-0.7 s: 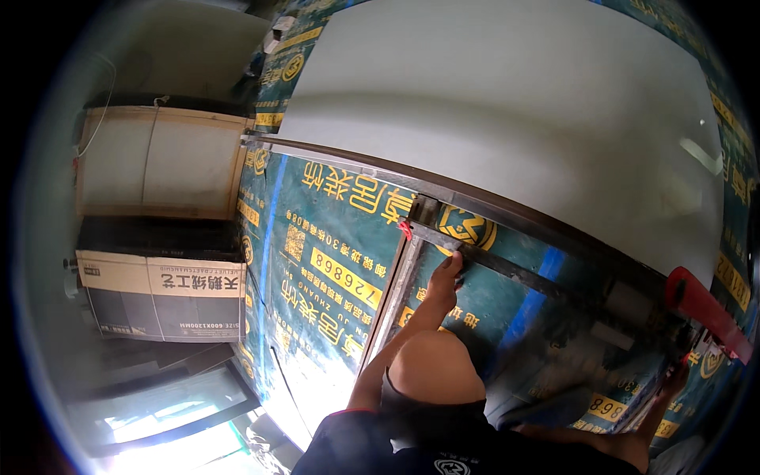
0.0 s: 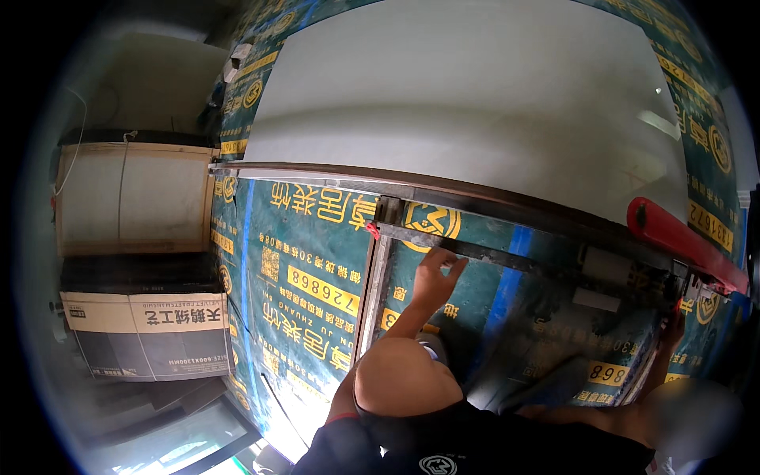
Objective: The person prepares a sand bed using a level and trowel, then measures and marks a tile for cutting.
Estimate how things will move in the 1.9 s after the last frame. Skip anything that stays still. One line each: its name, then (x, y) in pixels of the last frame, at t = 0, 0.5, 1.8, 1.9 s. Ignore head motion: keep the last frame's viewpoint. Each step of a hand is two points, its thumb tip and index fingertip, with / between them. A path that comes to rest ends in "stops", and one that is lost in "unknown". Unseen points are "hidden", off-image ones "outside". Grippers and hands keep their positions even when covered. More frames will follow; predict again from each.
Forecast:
dark metal guide bar of the tile cutter: (534, 268) (530, 277) (595, 279) (594, 279)
left hand: (466, 263)/(457, 262) (499, 258)/(487, 253) (474, 248)/(463, 251) (472, 248)/(461, 251)
right hand: (679, 310)/(673, 308) (676, 314)/(672, 312) (667, 299)/(660, 300) (666, 299)/(660, 300)

